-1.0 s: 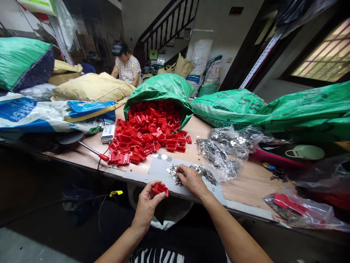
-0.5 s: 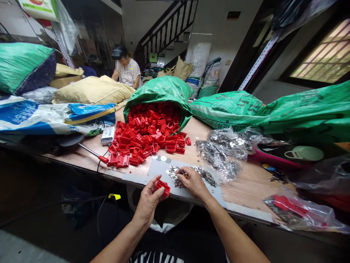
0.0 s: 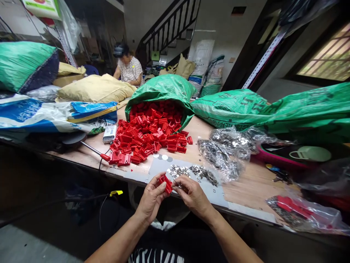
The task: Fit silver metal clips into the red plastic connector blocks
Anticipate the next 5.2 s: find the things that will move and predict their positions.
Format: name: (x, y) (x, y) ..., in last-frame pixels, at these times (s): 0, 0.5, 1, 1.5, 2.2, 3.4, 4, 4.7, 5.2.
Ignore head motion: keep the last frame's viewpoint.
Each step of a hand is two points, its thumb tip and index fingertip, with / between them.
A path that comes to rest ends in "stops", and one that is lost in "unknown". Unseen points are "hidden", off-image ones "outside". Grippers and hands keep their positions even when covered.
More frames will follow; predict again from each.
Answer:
red plastic connector block: (166, 183) (168, 186) (163, 183) (164, 184) (161, 188) (159, 196) (149, 199) hidden hidden
red plastic connector block: hidden hidden hidden hidden hidden hidden hidden (151, 187) (163, 197)
left hand: (166, 182)/(165, 171) (169, 187)/(169, 174) (167, 189)/(169, 177) (167, 190)/(170, 178) (167, 193)/(167, 184) (156, 188)/(160, 189) (154, 195)/(152, 192) (157, 194)/(152, 181) (169, 198)/(164, 185)
right hand: (174, 186)/(173, 188) (172, 196)/(172, 189) (175, 190)/(170, 186) (175, 190)/(171, 190) (176, 188)/(171, 186) (164, 196)/(158, 192) (153, 176)/(149, 167) (154, 186)/(155, 193) (203, 179)/(200, 177)

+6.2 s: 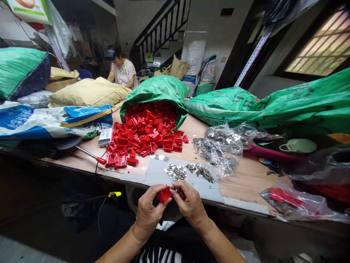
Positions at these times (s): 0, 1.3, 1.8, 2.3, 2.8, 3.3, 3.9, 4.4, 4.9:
red plastic connector block: (165, 194) (165, 197) (164, 197) (165, 197) (165, 197) (165, 196) (167, 199) (166, 202) (162, 199)
small yellow-handled screwdriver: hidden hidden hidden hidden hidden (183, 193) (180, 193) (179, 195) (174, 193)
left hand: (170, 200)/(166, 187) (168, 200)/(169, 190) (168, 200)/(167, 189) (169, 199)/(167, 189) (170, 201)/(168, 190) (169, 201)/(167, 190) (172, 202)/(171, 193) (171, 208)/(170, 196) (167, 204)/(166, 193)
right hand: (173, 190)/(172, 191) (175, 197)/(172, 196) (174, 195)/(171, 196) (175, 196)/(171, 195) (176, 197)/(172, 198) (176, 191)/(177, 194) (172, 195)/(176, 195) (172, 199)/(176, 196) (166, 197)/(169, 194)

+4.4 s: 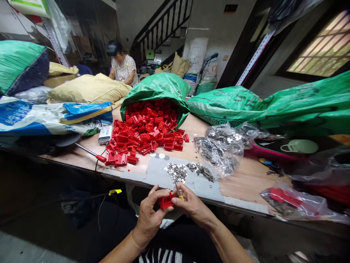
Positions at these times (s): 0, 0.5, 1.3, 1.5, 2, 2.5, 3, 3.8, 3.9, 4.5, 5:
red plastic connector block: (166, 201) (162, 198) (152, 183) (154, 183) (159, 183) (161, 186) (161, 186) (160, 182) stops
small yellow-handled screwdriver: (180, 194) (175, 192) (168, 165) (168, 168) hidden hidden hidden (175, 185) (175, 186) (169, 187) (169, 187)
left hand: (172, 207)/(171, 195) (168, 203)/(166, 192) (155, 186)/(150, 172) (155, 185)/(151, 170) (160, 185)/(158, 171) (163, 187)/(162, 175) (164, 187)/(163, 176) (165, 187)/(165, 178) stops
right hand: (173, 198)/(176, 195) (166, 196)/(169, 193) (170, 169)/(168, 168) (169, 175)/(166, 174) (168, 189)/(166, 193) (169, 193)/(170, 187) (168, 193)/(166, 195) (177, 188)/(171, 182) (175, 189)/(171, 185) (173, 188)/(168, 187) (174, 188)/(169, 187)

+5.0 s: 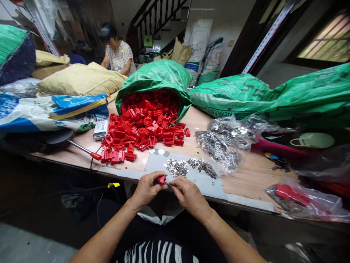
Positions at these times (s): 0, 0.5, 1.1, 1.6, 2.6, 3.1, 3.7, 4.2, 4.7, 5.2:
red plastic connector block: (161, 179) (161, 182) (161, 191) (160, 193) hidden hidden hidden hidden hidden hidden
red plastic connector block: hidden hidden hidden hidden hidden (151, 176) (162, 198) (163, 200) (167, 201) (166, 191)
left hand: (166, 186)/(168, 176) (166, 187)/(167, 178) (157, 183)/(160, 185) (156, 184)/(161, 186) (158, 198)/(157, 193) (155, 192)/(150, 175) (169, 204)/(165, 193) (168, 203)/(161, 194) (171, 206)/(166, 194) (170, 197)/(164, 184)
right hand: (174, 186)/(169, 186) (172, 186)/(167, 185) (168, 196)/(162, 186) (169, 187)/(162, 193) (156, 153)/(151, 149) (157, 195)/(149, 187) (205, 173)/(205, 174) (209, 178)/(207, 181) (209, 177)/(205, 176) (205, 175)/(203, 176)

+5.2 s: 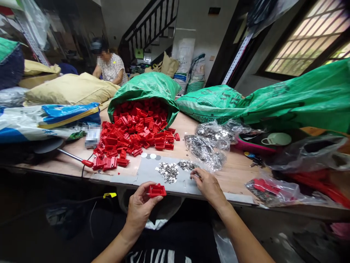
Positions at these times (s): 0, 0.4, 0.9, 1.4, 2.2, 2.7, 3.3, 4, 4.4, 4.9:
red plastic connector block: (157, 191) (157, 193) (157, 195) (158, 196) (158, 196) (157, 197) (160, 205) (158, 200) (155, 197) (153, 194)
left hand: (161, 196)/(156, 184) (161, 196)/(160, 186) (161, 199)/(161, 188) (161, 200)/(161, 187) (163, 202)/(161, 189) (162, 203)/(160, 190) (163, 208)/(164, 196) (164, 205)/(160, 194) (161, 201)/(157, 192) (159, 198)/(156, 187)
right hand: (193, 175)/(191, 176) (167, 189)/(167, 191) (169, 187)/(165, 189) (167, 195)/(163, 193) (170, 196)/(167, 197) (168, 196)/(164, 199) (167, 199)/(170, 198) (180, 181)/(178, 182) (174, 177)/(172, 177) (176, 176)/(174, 176)

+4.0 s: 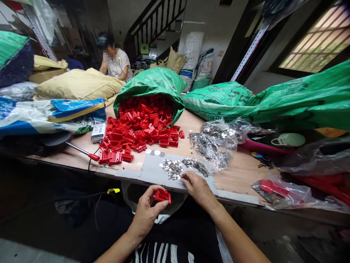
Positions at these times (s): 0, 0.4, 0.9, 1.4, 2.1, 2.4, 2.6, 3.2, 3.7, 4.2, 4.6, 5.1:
red plastic connector block: (162, 196) (159, 193) (157, 190) (159, 180) (159, 182) (160, 184) (160, 185) (155, 177) stops
small yellow-handled screwdriver: hidden hidden hidden (178, 175) (175, 182) (175, 186) (174, 186) (162, 182) stops
left hand: (168, 201)/(164, 191) (165, 198)/(161, 188) (163, 194)/(160, 184) (162, 184)/(159, 172) (161, 186)/(158, 169) (163, 189)/(161, 174) (164, 192)/(162, 179) (157, 182)/(161, 171) stops
right hand: (184, 179)/(182, 179) (178, 175)/(176, 175) (180, 173)/(178, 174) (169, 177)/(172, 175) (166, 182)/(171, 184) (164, 187)/(170, 187) (163, 187)/(169, 186) (167, 183)/(163, 181) (166, 183)/(162, 183) (163, 182)/(160, 183) (166, 181)/(163, 183) (166, 181)/(163, 183)

